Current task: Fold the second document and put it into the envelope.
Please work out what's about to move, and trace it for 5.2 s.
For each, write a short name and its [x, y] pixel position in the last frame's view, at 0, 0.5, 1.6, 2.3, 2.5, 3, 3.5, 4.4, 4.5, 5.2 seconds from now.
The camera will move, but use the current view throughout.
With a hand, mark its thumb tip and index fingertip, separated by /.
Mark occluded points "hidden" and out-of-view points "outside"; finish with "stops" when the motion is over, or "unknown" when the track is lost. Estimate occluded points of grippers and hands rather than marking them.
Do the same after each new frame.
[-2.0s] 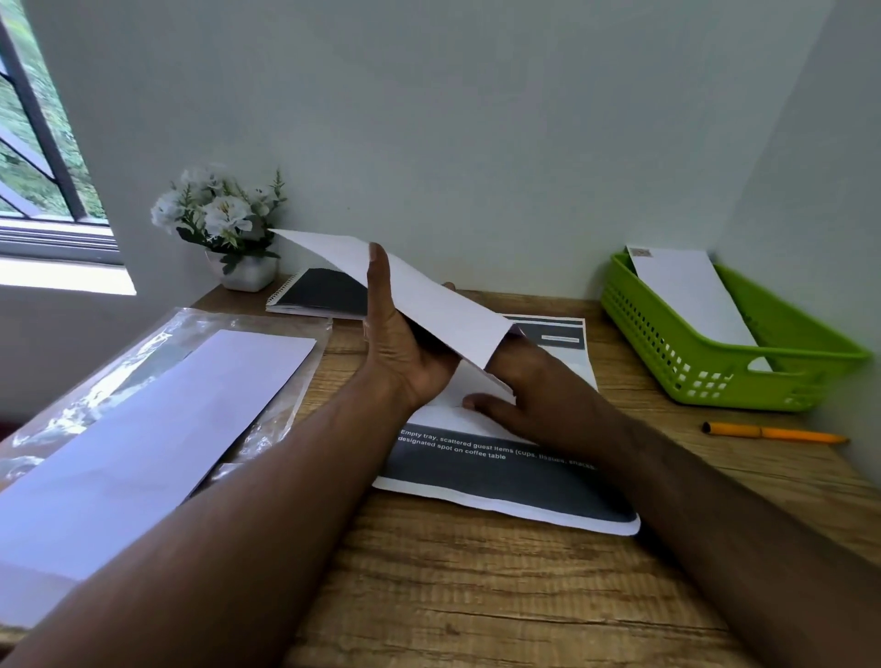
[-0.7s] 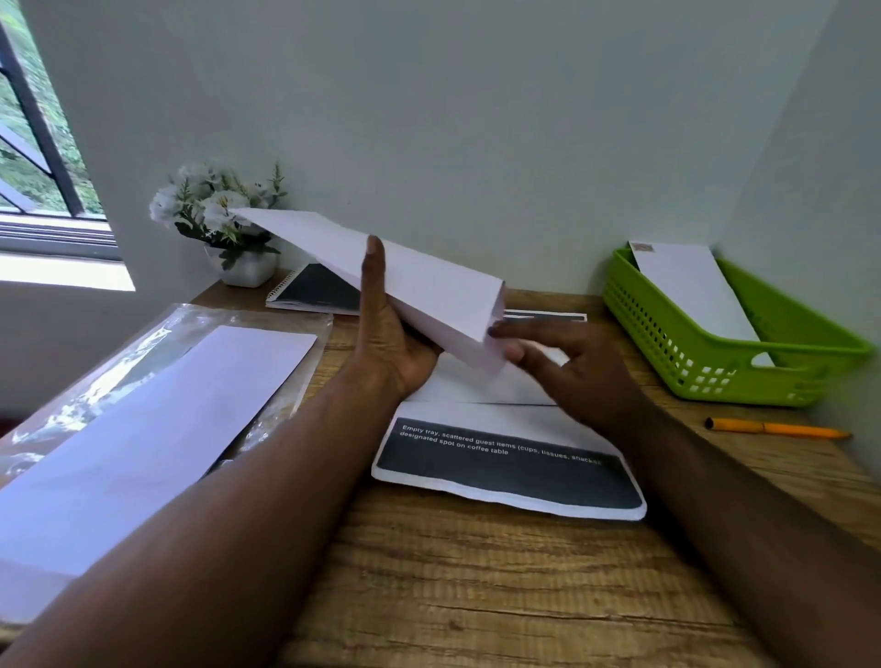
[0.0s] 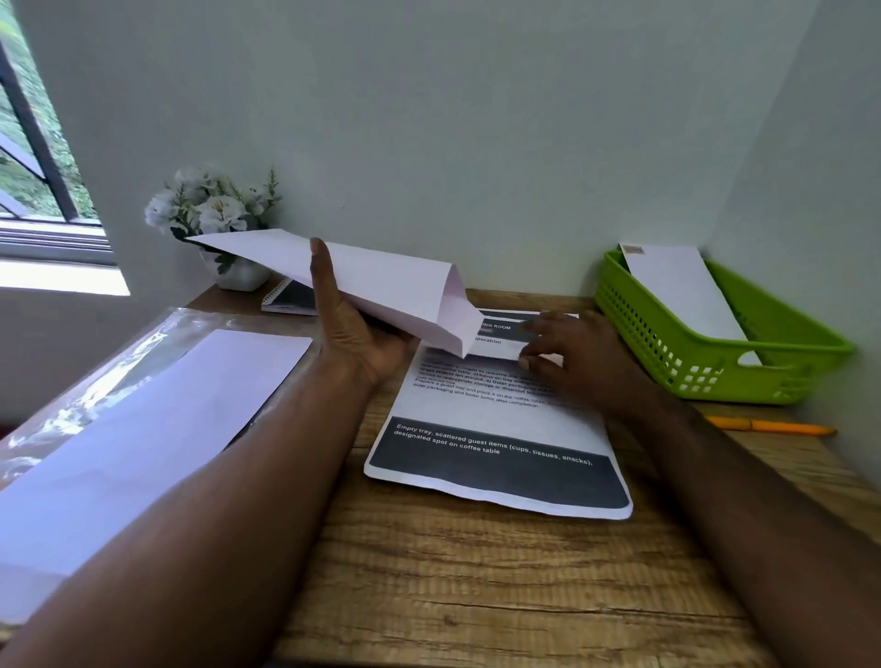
long white envelope: [358, 278] [318, 270] [366, 281] [396, 289] [421, 293] [498, 365] [523, 364] [483, 346] stops
folded white document: [498, 348] [568, 298] [486, 357] [479, 347] hidden hidden hidden hidden hidden hidden
left hand: [329, 246]/[380, 251] [288, 239]/[346, 243] [347, 243]/[402, 257] [363, 251]/[432, 263] [385, 254]/[465, 274] [467, 299]/[459, 297] [475, 366]/[479, 366] [481, 420]/[466, 402] [479, 423]/[464, 401] [509, 408]/[508, 409]
right hand: [516, 359]/[516, 362] [572, 297]/[557, 284] [544, 350]/[525, 318] [491, 355]/[498, 349] [498, 334]/[517, 303] [467, 406]/[456, 364] [506, 421]/[480, 409] [493, 419]/[482, 413] [501, 420]/[493, 416] [550, 427]/[554, 417]

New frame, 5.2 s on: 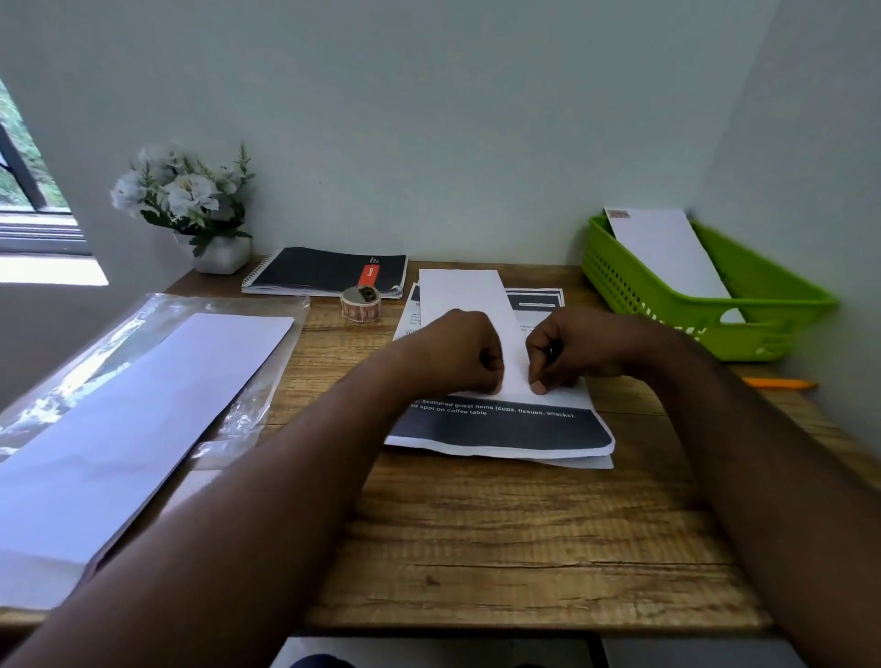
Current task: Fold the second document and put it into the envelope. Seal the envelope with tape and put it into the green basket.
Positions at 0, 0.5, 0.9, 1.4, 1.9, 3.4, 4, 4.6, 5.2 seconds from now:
long white envelope: [468, 317] [464, 323] [465, 312] [491, 284] [475, 321] [452, 366] stops
patterned tape roll: [361, 304] [361, 304] [361, 304] [361, 304] hidden [474, 305] [472, 311] [376, 290] [346, 308]
small orange stamp-like tape piece: hidden hidden hidden hidden hidden hidden [487, 311] [485, 307] [506, 308]
left hand: [493, 377]/[493, 379] [441, 387]/[444, 384] [482, 384]/[477, 371] [457, 279]/[481, 276] [377, 288]/[363, 226] [478, 286]/[486, 294] [470, 290]/[475, 298] [372, 279]/[366, 298] [487, 332]/[481, 317]
right hand: [535, 394]/[538, 384] [512, 394]/[510, 375] [503, 381]/[502, 374] [513, 277]/[520, 283] [527, 281]/[544, 249] [491, 304]/[492, 275] [489, 299]/[489, 299] [484, 300]/[485, 300] [510, 319]/[509, 293]

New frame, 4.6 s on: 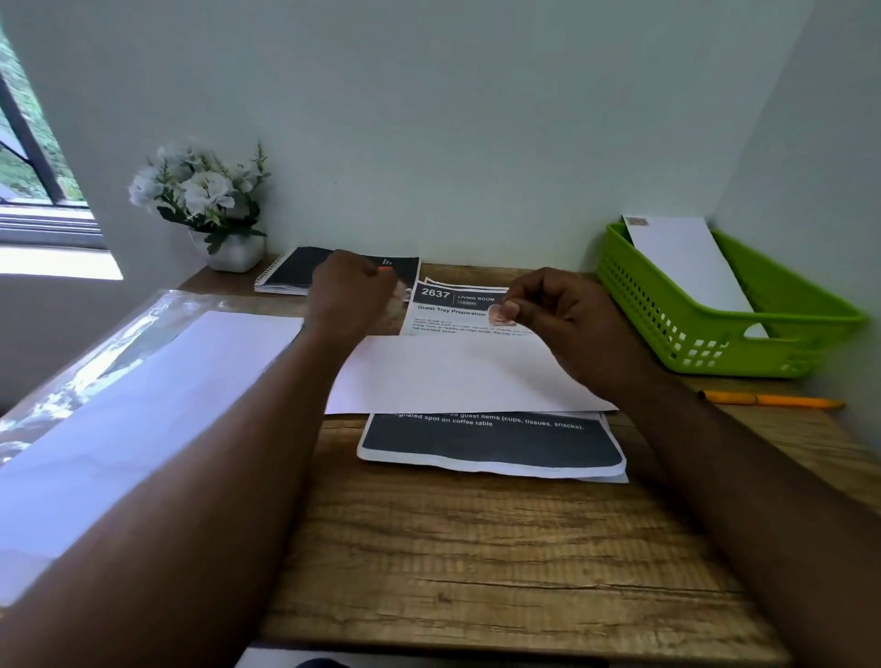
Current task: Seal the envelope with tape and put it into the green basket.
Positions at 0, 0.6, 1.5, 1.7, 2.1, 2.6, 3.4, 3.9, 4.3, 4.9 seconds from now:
long white envelope: [465, 373] [468, 373] [438, 380] stops
patterned tape roll: [390, 293] [359, 310] stops
small orange stamp-like tape piece: [501, 314] [522, 315] [542, 346] stops
left hand: [386, 282]/[379, 302] [501, 339]/[496, 324] [535, 371]/[527, 351] [534, 368]/[539, 329] [534, 365]/[540, 329] [534, 365]/[547, 341] [532, 370]/[524, 328] [530, 362]/[545, 325] [531, 363]/[546, 338] [531, 364]/[547, 339]
right hand: [501, 307]/[502, 307] [526, 327]/[526, 301] [544, 354]/[544, 336] [538, 356]/[544, 339] [544, 355]/[549, 341] [546, 352]/[546, 341] [543, 344]/[557, 326] [544, 345]/[554, 330] [540, 349]/[548, 331] [537, 346]/[540, 330]

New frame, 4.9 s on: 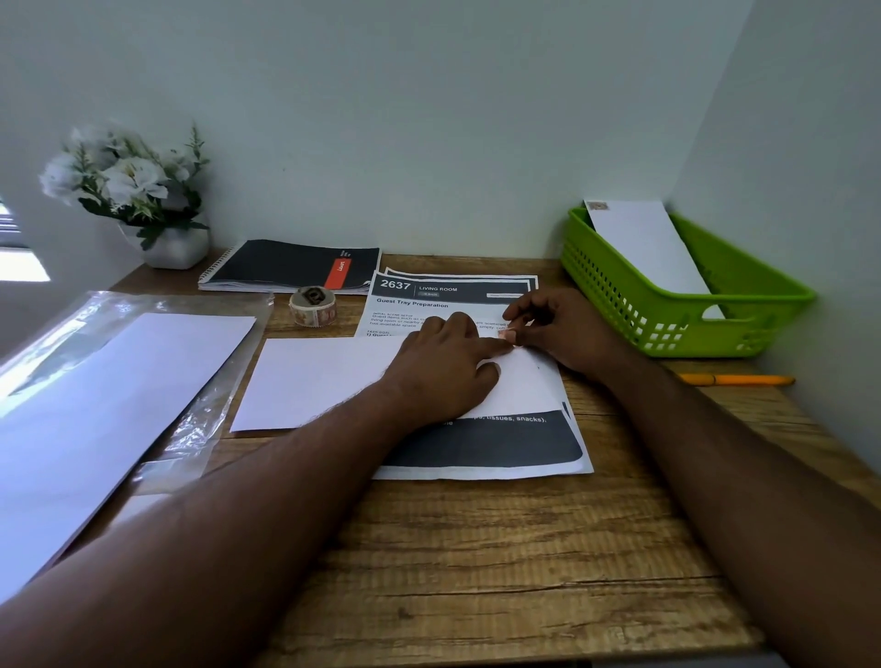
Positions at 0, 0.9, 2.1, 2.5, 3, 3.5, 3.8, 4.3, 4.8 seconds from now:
small orange stamp-like tape piece: [507, 337] [503, 336] [505, 339] [505, 337] [505, 337] [498, 337] [505, 337] [493, 335] [483, 260]
left hand: [496, 355]/[511, 328] [494, 354]/[512, 327] [497, 356]/[488, 330] [496, 357]/[477, 325] [503, 361]/[476, 328] [508, 377]/[462, 334] [509, 376]/[468, 330] [503, 376]/[466, 325] [447, 254]/[437, 260]
right hand: [502, 336]/[505, 319] [503, 334]/[504, 332] [500, 338]/[520, 312] [498, 330]/[515, 311] [497, 323]/[528, 310] [490, 327]/[519, 316] [507, 308]/[531, 314] [491, 312]/[522, 315] [543, 237]/[519, 276]

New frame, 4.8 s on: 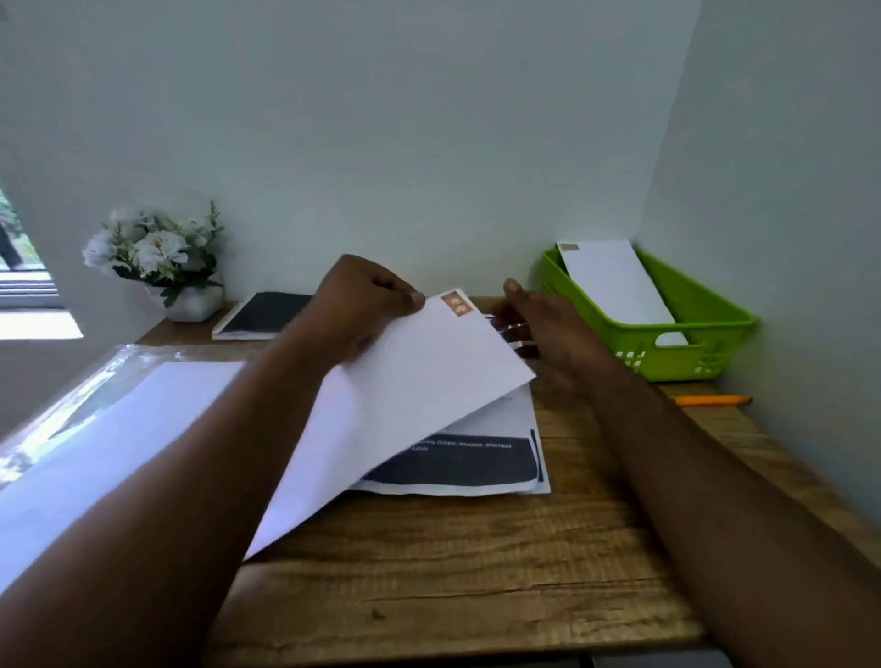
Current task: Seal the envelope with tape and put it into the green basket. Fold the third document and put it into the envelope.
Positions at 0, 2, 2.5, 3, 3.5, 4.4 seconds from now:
long white envelope: [385, 399] [615, 282] [623, 285] stops
small orange stamp-like tape piece: [456, 303] [576, 243] stops
printed document numbered 2637: [461, 443] [461, 443] [461, 443] [443, 402] [444, 418] [438, 411]
left hand: [421, 300]/[413, 306] [633, 273]/[606, 272] [546, 255]/[529, 211] [421, 364]/[416, 345] [427, 377]/[403, 324] [388, 368]/[421, 356]
right hand: [505, 281]/[490, 315] [671, 278]/[692, 268] [556, 274]/[562, 266] [471, 387]/[476, 362] [474, 378]/[482, 374] [493, 380]/[464, 345]

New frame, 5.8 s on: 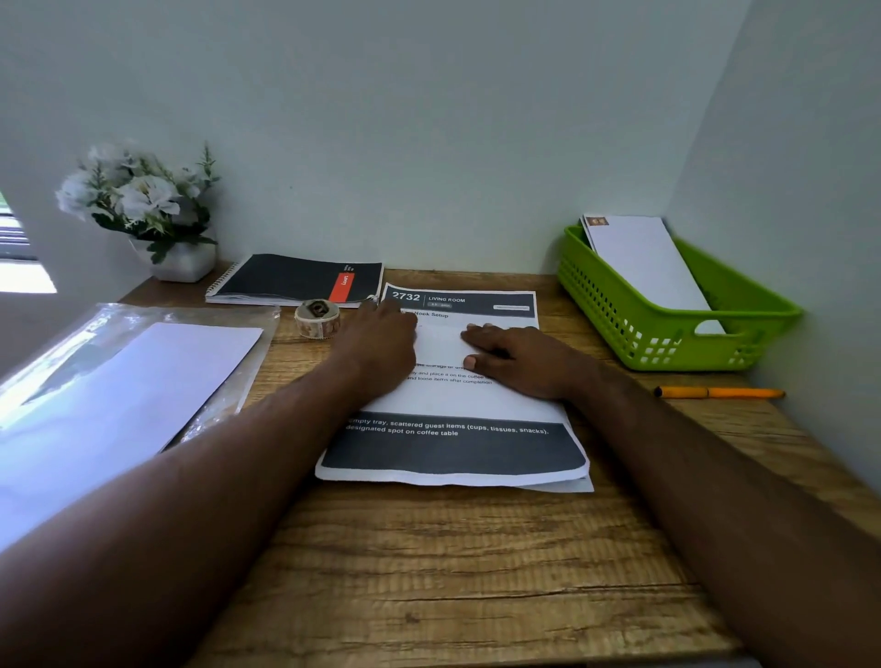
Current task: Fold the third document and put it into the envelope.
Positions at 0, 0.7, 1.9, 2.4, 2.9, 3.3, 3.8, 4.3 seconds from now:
printed document numbered 2637: [450, 388] [461, 394] [473, 407] [489, 420] [487, 369] [475, 372] [471, 373] [479, 369]
left hand: [410, 329]/[408, 327] [446, 340]/[437, 326] [461, 352]/[450, 331] [477, 381]/[454, 342] [445, 335]/[465, 331] [458, 345]/[445, 352] [470, 358]/[454, 331] [469, 356]/[447, 326]
right hand: [465, 359]/[462, 330] [465, 351]/[457, 337] [489, 370]/[486, 332] [491, 385]/[482, 348] [503, 337]/[481, 324] [483, 359]/[476, 340] [463, 361]/[459, 340] [554, 363]/[530, 332]

